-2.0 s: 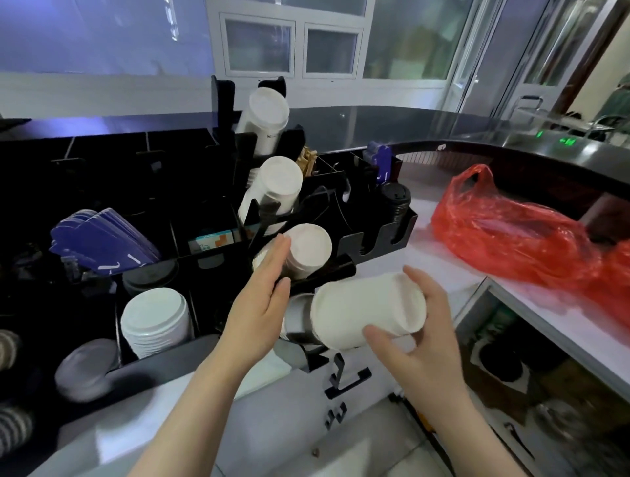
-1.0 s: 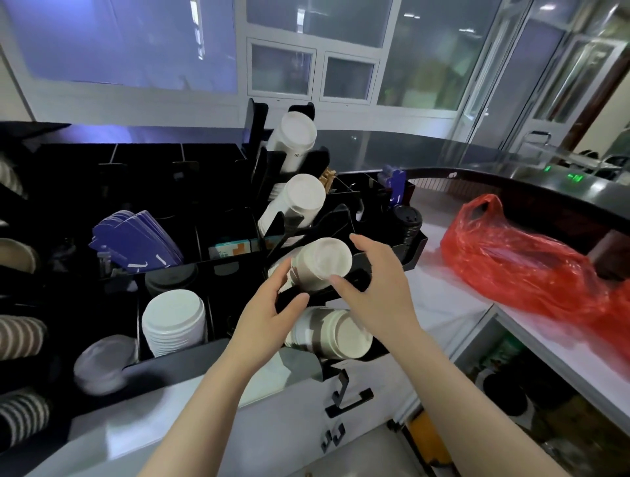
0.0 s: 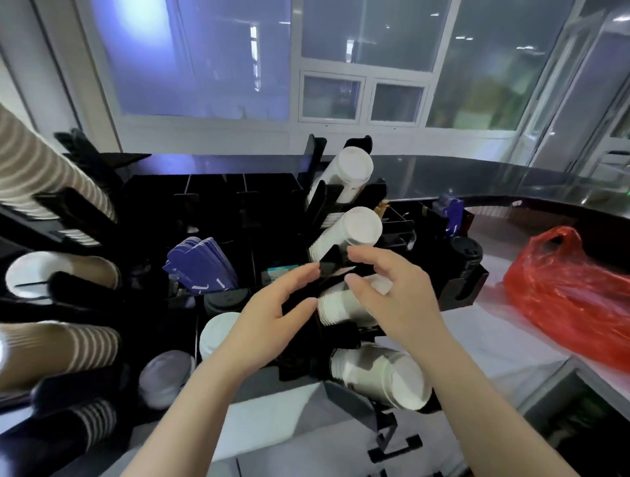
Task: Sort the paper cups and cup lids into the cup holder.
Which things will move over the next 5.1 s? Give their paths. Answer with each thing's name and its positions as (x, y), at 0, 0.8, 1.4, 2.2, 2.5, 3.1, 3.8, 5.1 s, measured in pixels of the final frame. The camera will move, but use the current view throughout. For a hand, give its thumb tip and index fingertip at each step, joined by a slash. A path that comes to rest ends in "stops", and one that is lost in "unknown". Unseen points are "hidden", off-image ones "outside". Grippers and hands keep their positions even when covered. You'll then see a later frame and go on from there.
left hand: (313, 299)/(320, 262) (78, 467)/(76, 398) outside (10, 182)/outside (28, 185)/outside (13, 194)/outside outside outside
right hand: (349, 275)/(346, 248) (209, 388)/(204, 366) (30, 337)/(16, 306) outside outside outside outside outside

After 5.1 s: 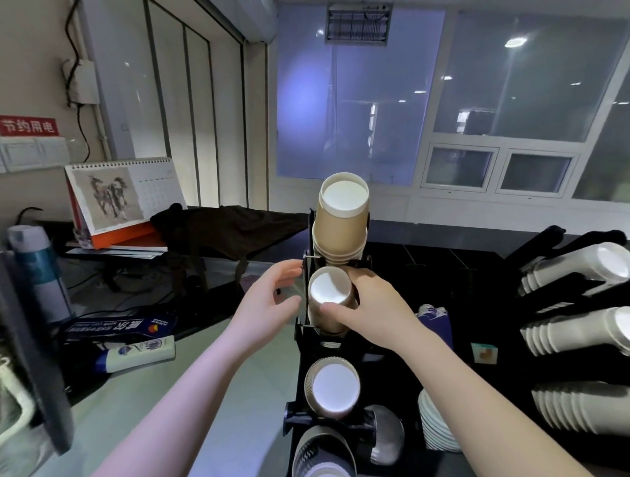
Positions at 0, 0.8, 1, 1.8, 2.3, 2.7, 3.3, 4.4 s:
stack of brown paper cups: (342, 216) (337, 215) (339, 208) (336, 271) (338, 291) stops
left hand: (294, 299)/(304, 262) (342, 269)/(329, 222) (346, 268)/(329, 224) (287, 288)/(297, 250) (331, 287)/(335, 261) (333, 300)/(328, 259) (331, 321)/(308, 257) (357, 313)/(336, 262)
right hand: (318, 306)/(329, 275) (322, 257)/(344, 199) (321, 246)/(349, 198) (323, 319)/(340, 252) (323, 319)/(333, 262) (352, 324)/(362, 275) (387, 337)/(390, 298) (354, 316)/(345, 284)

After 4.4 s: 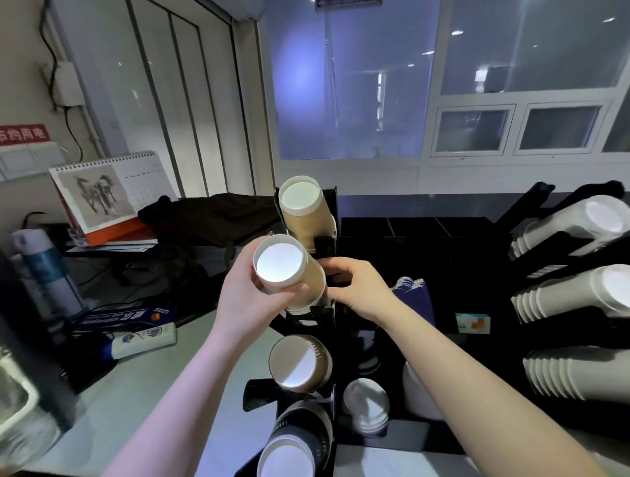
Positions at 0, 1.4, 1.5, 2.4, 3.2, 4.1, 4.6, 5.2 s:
stack of white cup lids: (415, 386) (415, 386) (415, 386) (420, 377) (416, 355) (360, 379) (361, 386) (361, 386)
left hand: (304, 290)/(285, 239) (317, 222)/(305, 189) (304, 220)/(285, 188) (367, 350)/(363, 289) (361, 361)/(360, 305) (362, 355)/(359, 291) (358, 353)/(359, 293) (406, 398)/(408, 334)
right hand: (324, 294)/(314, 262) (378, 256)/(370, 239) (383, 262)/(375, 246) (399, 400)/(418, 348) (405, 382)/(415, 328) (355, 421)/(356, 364) (386, 427)/(361, 387) (471, 428)/(454, 394)

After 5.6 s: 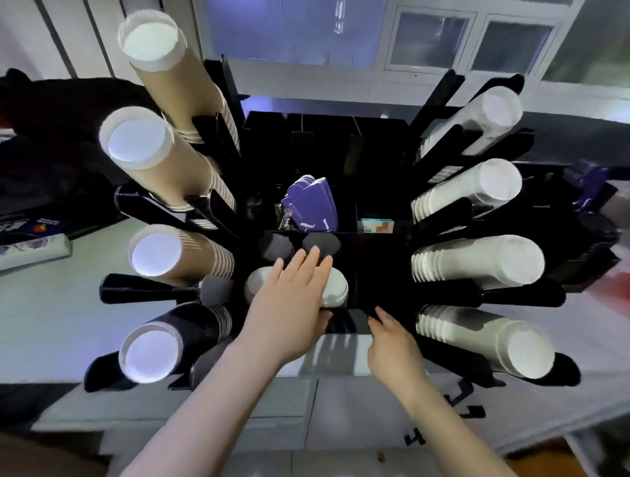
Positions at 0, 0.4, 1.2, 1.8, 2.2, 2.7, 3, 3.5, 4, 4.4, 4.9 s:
stack of black cup lids: hidden hidden (597, 230) (597, 230) (597, 230) (586, 229) (583, 231) (603, 211) (528, 247) (515, 258) (515, 258)
left hand: (332, 300)/(328, 246) (340, 344)/(335, 293) (553, 473)/(534, 415) outside/(626, 305) (556, 251)/(538, 219) (543, 260)/(527, 222) (540, 262)/(522, 223) (536, 266)/(524, 222) (528, 276)/(512, 236) (537, 281)/(523, 240) (531, 288)/(523, 242)
right hand: (376, 339)/(370, 310) (381, 343)/(374, 308) (609, 464)/(584, 426) outside outside (577, 248)/(582, 214) (577, 246)/(581, 218) (597, 231)/(610, 199) (534, 268)/(531, 233) (525, 278)/(519, 250) (554, 273)/(539, 265)

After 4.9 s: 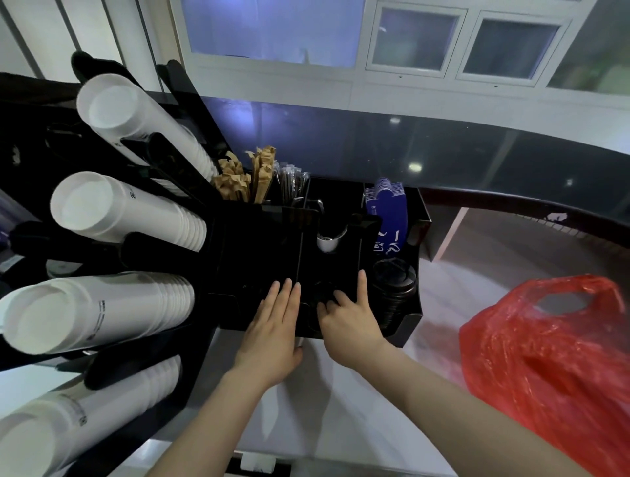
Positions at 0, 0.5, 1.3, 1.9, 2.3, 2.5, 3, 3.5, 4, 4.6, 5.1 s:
stack of black cup lids: (394, 278) (391, 281) (381, 259) (261, 275) (253, 283) stops
stack of black cup lids: hidden hidden hidden (392, 295) (392, 295) (392, 295) (392, 295) (392, 295) (388, 294) (386, 294) (389, 282)
left hand: (303, 337)/(292, 278) (305, 337)/(290, 279) (302, 335)/(292, 277) (247, 338)/(224, 285) (247, 338)/(225, 285) (249, 339)/(224, 286) (253, 339)/(228, 285) (277, 324)/(265, 286) (283, 321)/(271, 280) stops
right hand: (335, 320)/(334, 308) (380, 301)/(385, 257) (372, 283)/(382, 238) (252, 294)/(252, 252) (251, 297)/(253, 276) (247, 312)/(253, 279) (260, 321)/(253, 277) (393, 300)/(392, 276) (373, 307)/(392, 263) (369, 312)/(379, 261) (377, 302)/(387, 251)

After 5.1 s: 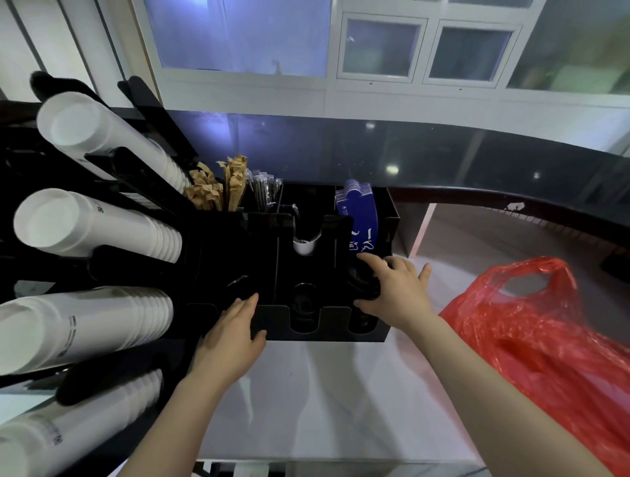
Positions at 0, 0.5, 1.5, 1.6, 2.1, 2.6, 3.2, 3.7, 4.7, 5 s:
stack of black cup lids: (236, 287) (240, 291) (252, 269) (259, 271) (294, 292) (304, 283) (301, 287) (306, 291) (309, 288) (313, 284)
stack of black cup lids: (365, 278) (369, 263) (357, 265) (358, 264) (381, 270) (386, 272) (384, 273) (384, 272) (380, 268) (385, 266)
left hand: (262, 325)/(252, 286) (246, 307)/(244, 266) (261, 288)/(244, 243) (269, 289)/(255, 246) (304, 310)/(288, 267) (315, 303)/(300, 264) (283, 315)/(286, 312) (277, 306)/(289, 294) (287, 301)/(292, 296) (294, 301)/(293, 287)
right hand: (355, 299)/(361, 250) (358, 288)/(369, 239) (346, 292)/(355, 239) (346, 291)/(357, 240) (369, 294)/(385, 244) (374, 297)/(389, 247) (372, 297)/(387, 247) (371, 294)/(388, 245) (367, 291)/(383, 243) (371, 288)/(390, 240)

